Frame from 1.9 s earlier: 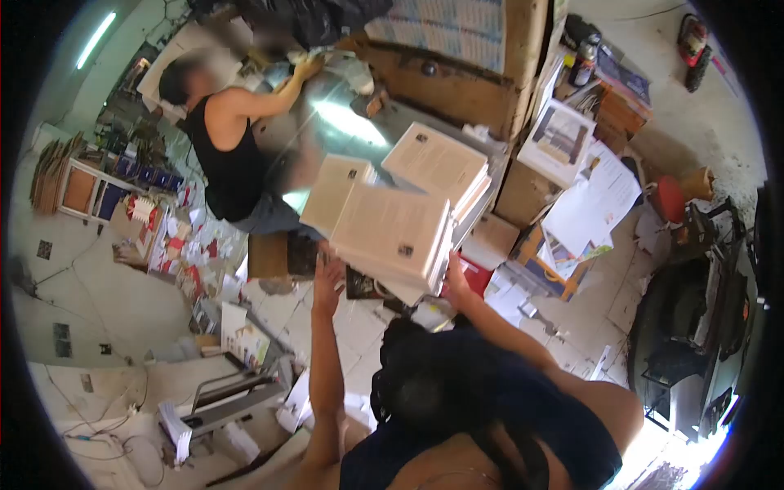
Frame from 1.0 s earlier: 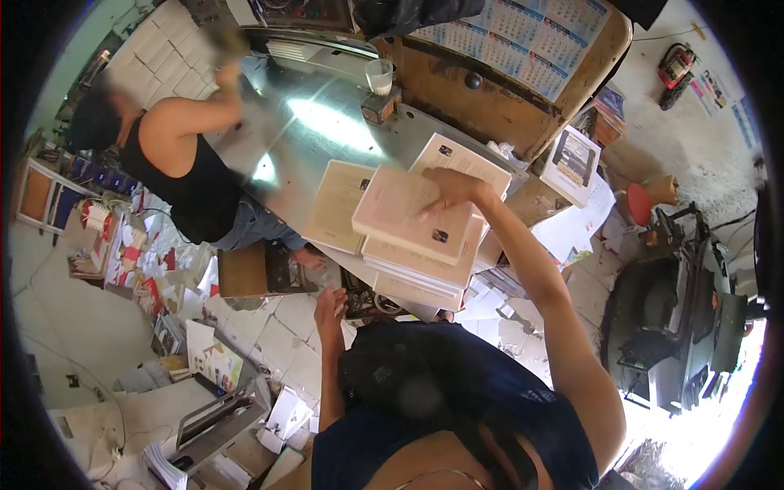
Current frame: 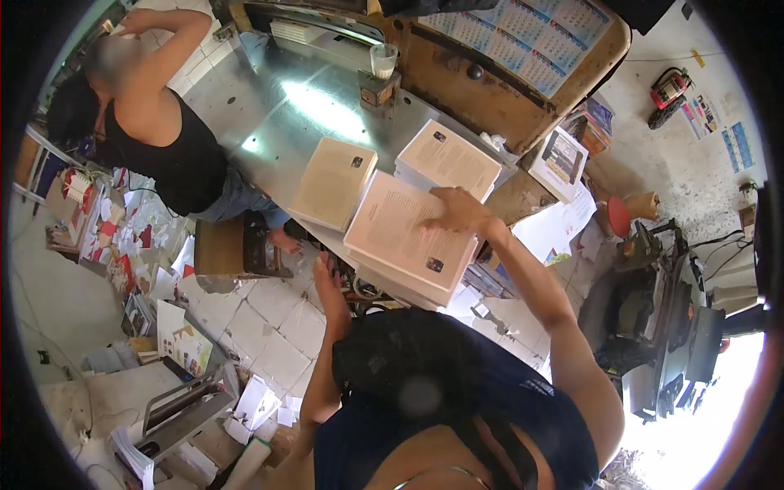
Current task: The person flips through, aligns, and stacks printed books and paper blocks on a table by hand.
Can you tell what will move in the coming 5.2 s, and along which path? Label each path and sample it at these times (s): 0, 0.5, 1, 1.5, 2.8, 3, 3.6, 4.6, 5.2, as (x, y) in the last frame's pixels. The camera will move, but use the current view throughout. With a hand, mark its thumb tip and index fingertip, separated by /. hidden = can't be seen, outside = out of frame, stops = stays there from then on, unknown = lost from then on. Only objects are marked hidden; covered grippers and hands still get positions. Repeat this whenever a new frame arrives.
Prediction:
cream paperback book: (410, 235) (457, 138) (446, 161) (446, 161) (446, 161) (446, 161) hidden hidden hidden
cream paperback book: (407, 243) (407, 243) (407, 243) (410, 246) (430, 199) (439, 194) (452, 144) (444, 163) (444, 163)
left hand: (318, 261)/(324, 252) (307, 275)/(303, 265) (314, 279)/(314, 273) (338, 261)/(338, 253) (320, 272)/(308, 253) (321, 271)/(310, 252) (319, 278)/(305, 252) (280, 280)/(363, 238) (313, 279)/(385, 255)
right hand: (421, 230)/(431, 203) (481, 160)/(470, 155) (447, 187)/(431, 188) (416, 252)/(430, 207) (451, 194)/(461, 193) (464, 179)/(462, 186) (461, 173)/(466, 144) (355, 290)/(335, 251) (367, 269)/(358, 266)

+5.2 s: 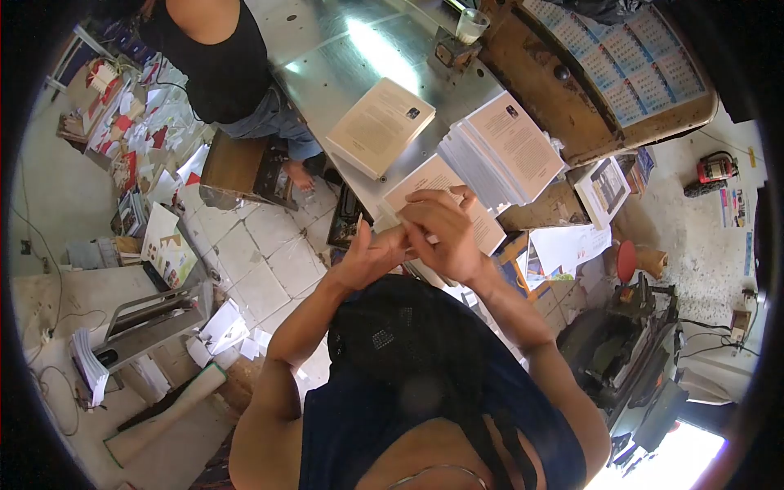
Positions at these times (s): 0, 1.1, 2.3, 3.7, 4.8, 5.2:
cream paperback book: (439, 196) (444, 216) (528, 143) (516, 142) hidden hidden
cream paperback book: hidden hidden (442, 220) (442, 193) (521, 140) (521, 140)
left hand: (354, 217)/(433, 216) (397, 232)/(404, 233) (379, 228)/(385, 227) (382, 228)/(390, 224) (385, 229)/(396, 231) (385, 229)/(395, 232)
right hand: (412, 225)/(405, 219) (459, 215)/(479, 200) (522, 159)/(513, 161) (455, 224)/(465, 206) (437, 222)/(463, 196) (441, 216)/(462, 206)

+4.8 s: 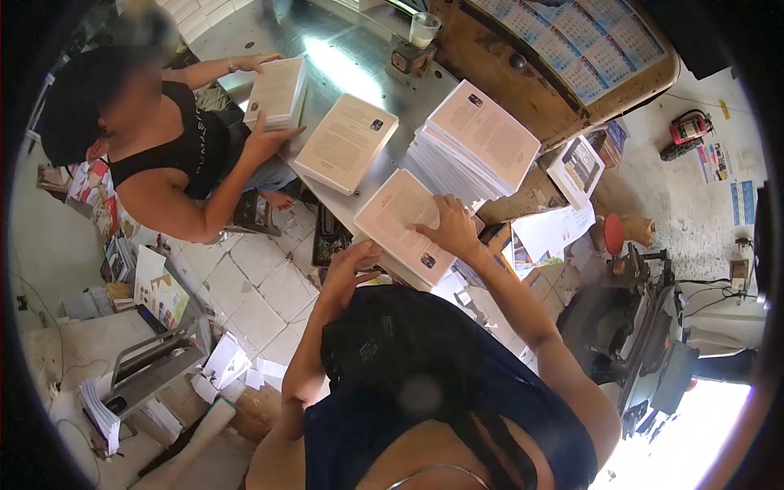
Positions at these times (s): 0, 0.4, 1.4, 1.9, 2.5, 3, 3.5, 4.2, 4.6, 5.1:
cream paperback book: (409, 227) (410, 232) (476, 128) (476, 128) (476, 128) hidden hidden hidden hidden hidden
cream paperback book: hidden hidden (407, 222) (414, 218) (517, 102) (499, 117) (499, 117) (499, 117) hidden hidden
cream paperback book: hidden hidden hidden hidden (411, 222) (411, 222) (411, 222) (424, 210) (518, 93) (495, 106)
right hand: (414, 228)/(436, 200) (416, 223)/(436, 209) (414, 231)/(427, 194) (405, 249)/(415, 219) (554, 152)/(560, 129) (440, 189)/(444, 164) (415, 134)/(428, 135) (428, 206)/(448, 197) (514, 122)/(502, 121) (416, 231)/(434, 202)

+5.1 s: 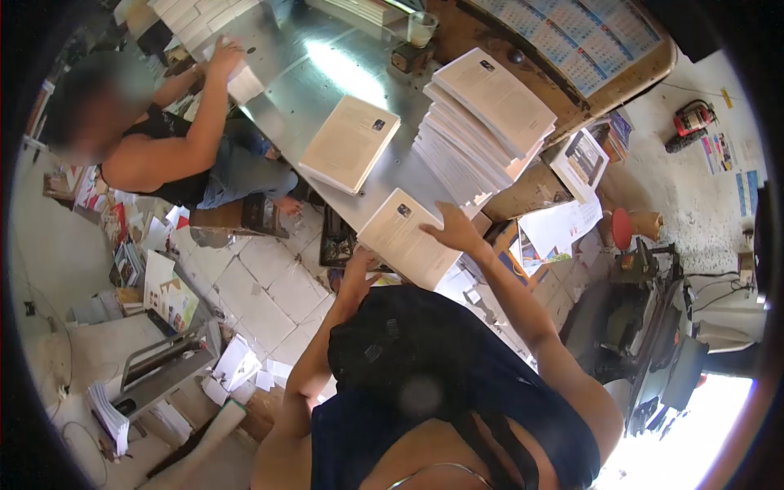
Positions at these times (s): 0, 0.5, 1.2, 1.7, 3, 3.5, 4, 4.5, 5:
cream paperback book: (410, 239) (411, 230) (412, 231) (440, 209) (512, 106) (512, 106) (512, 106) hidden hidden
cream paperback book: hidden hidden hidden (407, 248) (407, 236) (399, 236) (392, 245) (531, 97) (512, 107)
left hand: (371, 249)/(375, 245) (368, 247)/(370, 236) (369, 245)/(371, 234) (392, 238)/(381, 218) (376, 250)/(375, 251) (372, 255)/(373, 250) (358, 258)/(369, 245) (360, 260)/(370, 243) (360, 243)/(362, 239)
right hand: (420, 229)/(438, 200) (390, 263)/(411, 224) (401, 262)/(413, 227) (469, 216)/(469, 194) (415, 238)/(430, 217) (405, 247)/(423, 219) (400, 248)/(403, 230) (525, 127)/(518, 121) (415, 215)/(422, 193)

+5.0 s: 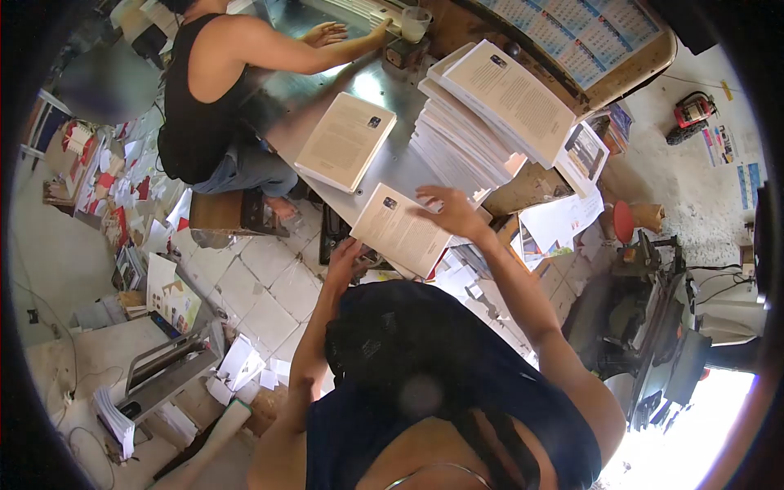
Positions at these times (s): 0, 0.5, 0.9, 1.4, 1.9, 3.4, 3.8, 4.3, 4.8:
cream paperback book: (402, 229) (401, 228) (407, 223) (424, 212) (544, 84) hidden hidden hidden hidden
cream paperback book: hidden hidden hidden (388, 246) (400, 236) (529, 90) (535, 93) (523, 81) (524, 87)
left hand: (359, 241)/(361, 237) (363, 237)/(367, 236) (364, 225)/(371, 230) (365, 234)/(363, 232) (367, 234)/(366, 232) (346, 182)/(367, 168) (468, 101)/(447, 46) (481, 84)/(467, 60) (480, 100)/(471, 55)
right hand: (413, 213)/(419, 190) (391, 268)/(410, 211) (391, 254)/(404, 218) (431, 205)/(438, 203) (517, 117)/(524, 88) (543, 114)/(514, 114) (550, 152)/(603, 136) (549, 134)/(574, 123) (526, 144)/(566, 130)

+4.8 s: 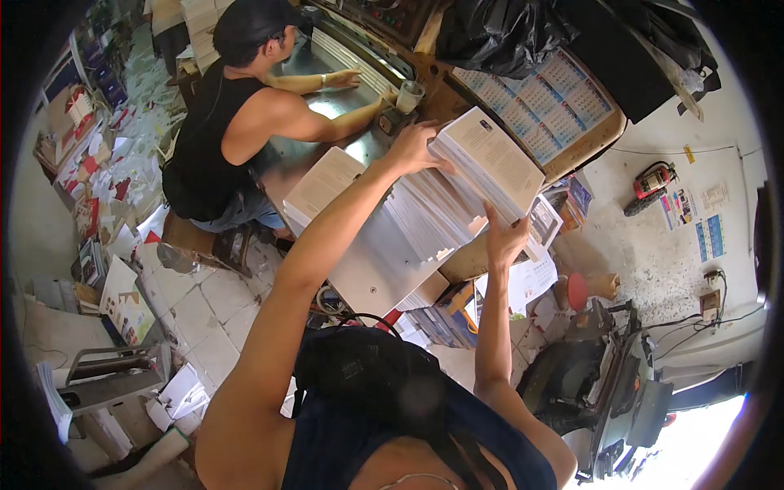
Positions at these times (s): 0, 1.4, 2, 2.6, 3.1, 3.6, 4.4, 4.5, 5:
cream paperback book: (490, 160) (488, 161) (493, 161) (494, 159) (496, 159) (506, 159) (503, 156) stops
left hand: (453, 169)/(452, 132) (437, 163)/(435, 131) (439, 166)/(426, 136) (442, 115)/(419, 139) (450, 110)/(427, 128) (438, 105)/(424, 130) (441, 259)/(435, 220) (442, 260)/(435, 220) (431, 243)/(434, 203)
right hand: (486, 207)/(521, 198) (492, 206)/(513, 201) (532, 204)/(512, 193) (532, 196)/(513, 187) (534, 195)/(512, 186) (539, 191)/(518, 181) (531, 185)/(511, 186) (533, 186)/(514, 189) (530, 181)/(512, 176)

